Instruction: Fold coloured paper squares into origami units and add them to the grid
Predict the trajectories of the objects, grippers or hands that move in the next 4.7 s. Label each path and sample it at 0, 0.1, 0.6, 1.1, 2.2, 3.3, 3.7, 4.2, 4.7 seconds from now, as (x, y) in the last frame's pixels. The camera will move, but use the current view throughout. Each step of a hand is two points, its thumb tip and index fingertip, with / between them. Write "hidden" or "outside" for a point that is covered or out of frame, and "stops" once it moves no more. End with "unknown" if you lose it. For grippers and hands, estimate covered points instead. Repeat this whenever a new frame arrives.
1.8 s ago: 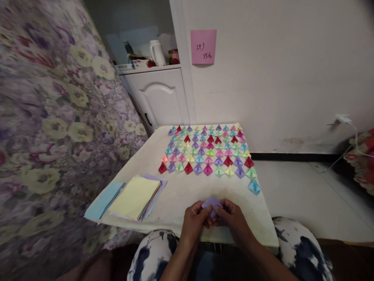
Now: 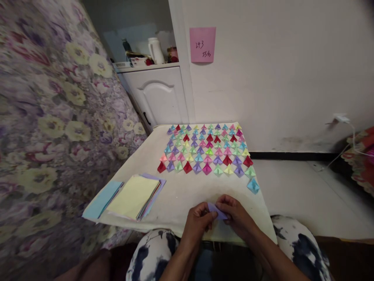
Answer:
purple origami paper unit: (217, 211) (217, 211) (216, 212) (217, 213) (212, 209) (214, 207) (212, 206) (214, 204) (215, 205)
left hand: (218, 213)/(215, 215) (218, 212)/(214, 214) (218, 212)/(215, 208) (218, 213)/(213, 213) (210, 203)/(209, 211) (215, 209)/(214, 212) (214, 210)/(216, 210) (212, 206)/(214, 203) (214, 207)/(213, 210)
right hand: (217, 205)/(221, 207) (216, 206)/(221, 208) (215, 207)/(219, 210) (214, 208)/(219, 210) (213, 211)/(217, 214) (219, 208)/(219, 208) (215, 211)/(211, 213) (217, 210)/(219, 214) (216, 210)/(215, 201)

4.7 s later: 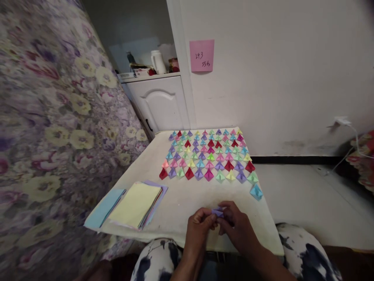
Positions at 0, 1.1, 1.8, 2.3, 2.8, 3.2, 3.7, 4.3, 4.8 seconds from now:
purple origami paper unit: (218, 212) (217, 216) (216, 214) (216, 215) (217, 216) (216, 218) (218, 220) (217, 220) (216, 216)
left hand: (216, 215)/(216, 218) (221, 218)/(220, 226) (219, 217)/(220, 227) (220, 218)/(220, 227) (219, 218)/(221, 228) (217, 219)/(218, 225) (216, 219)/(220, 232) (217, 216)/(218, 227) (215, 215)/(217, 224)
right hand: (219, 218)/(218, 209) (220, 214)/(218, 213) (221, 215)/(223, 216) (221, 216)/(223, 217) (220, 218)/(222, 217) (221, 222)/(221, 224) (221, 222)/(223, 224) (221, 220)/(221, 220) (221, 223)/(214, 225)

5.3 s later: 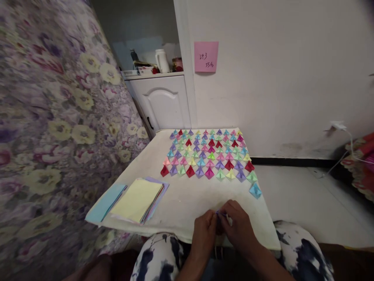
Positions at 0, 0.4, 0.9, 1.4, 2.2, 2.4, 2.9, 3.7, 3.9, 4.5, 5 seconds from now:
purple origami paper unit: (220, 213) (218, 218) (215, 217) (211, 215) (217, 224) (217, 227) (218, 230) (215, 228) (215, 228) (214, 222) (222, 215)
left hand: (219, 214)/(219, 227) (216, 217)/(215, 228) (214, 218)/(214, 227) (210, 214)/(213, 221) (218, 223)/(215, 226) (217, 224)/(214, 228) (218, 225)/(215, 232) (217, 227)/(212, 229) (216, 226)/(209, 229) (215, 226)/(214, 225) (218, 215)/(217, 216)
right hand: (223, 215)/(222, 220) (221, 220)/(219, 224) (221, 226)/(214, 226) (222, 232)/(209, 219) (216, 214)/(220, 222) (215, 217)/(220, 225) (218, 221)/(221, 223) (216, 223)/(216, 228) (214, 222)/(213, 227) (213, 225)/(218, 225) (223, 217)/(223, 216)

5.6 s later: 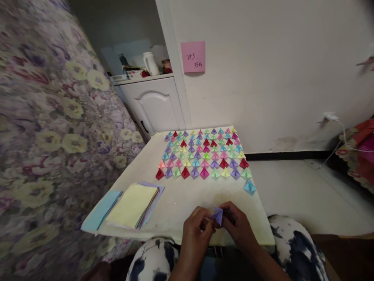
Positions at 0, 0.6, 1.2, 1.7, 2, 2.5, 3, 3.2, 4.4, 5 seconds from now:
purple origami paper unit: (217, 216) (216, 220) (214, 218) (211, 219) (209, 220) (210, 218) (210, 218) (210, 218) (213, 218) (213, 218)
left hand: (213, 220)/(217, 224) (209, 221)/(216, 224) (208, 220)/(214, 220) (203, 222)/(207, 216) (205, 223)/(208, 216) (204, 221)/(208, 215) (203, 223)/(209, 209) (203, 223)/(212, 215) (207, 222)/(213, 223) (207, 224)/(212, 224)
right hand: (218, 217)/(218, 214) (221, 224)/(214, 218) (216, 221)/(216, 221) (217, 222)/(217, 223) (216, 224)/(216, 225) (218, 224)/(217, 224) (218, 222)/(218, 223) (217, 222)/(217, 223) (220, 218)/(218, 218) (222, 221)/(219, 223)

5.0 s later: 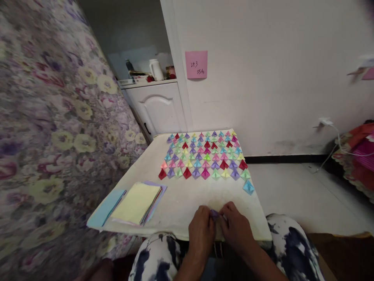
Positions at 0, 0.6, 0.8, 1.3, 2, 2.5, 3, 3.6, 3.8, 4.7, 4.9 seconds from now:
left hand: (208, 219)/(213, 219) (207, 217)/(211, 218) (207, 216)/(211, 218) (204, 219)/(209, 216) (205, 211)/(208, 214) (197, 209)/(199, 205) (197, 213)/(202, 211) (198, 210)/(203, 201) (198, 216)/(206, 211) stops
right hand: (223, 216)/(220, 218) (216, 211)/(214, 212) (214, 211)/(213, 216) (212, 212)/(212, 216) (211, 211)/(212, 215) (212, 210)/(213, 215) (220, 211)/(217, 207) (223, 219)/(218, 217) (219, 211)/(213, 209) (214, 203)/(215, 208) (212, 205)/(213, 209)

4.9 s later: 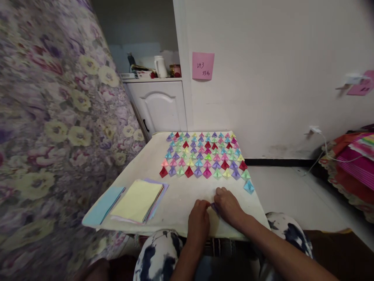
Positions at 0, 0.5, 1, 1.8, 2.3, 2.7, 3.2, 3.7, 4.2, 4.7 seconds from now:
purple origami paper unit: (214, 206) (217, 206) (221, 201) (237, 183) (238, 180) (239, 180) (240, 181) (239, 181) stops
left hand: (205, 212)/(212, 208) (203, 209)/(209, 207) (220, 203)/(222, 203) (233, 180)/(233, 181) (238, 176)/(234, 178) (238, 179)/(236, 180) (238, 178)/(236, 180) (239, 178)/(237, 181) (229, 181)/(229, 186) (199, 191)/(200, 196)
right hand: (216, 203)/(217, 206) (233, 197)/(229, 196) (238, 206)/(236, 209) (243, 206)/(241, 208) (243, 207)/(242, 209) (244, 207)/(243, 209) (243, 207)/(241, 208) (244, 207)/(241, 208) (243, 208)/(241, 209) (241, 207)/(238, 209)

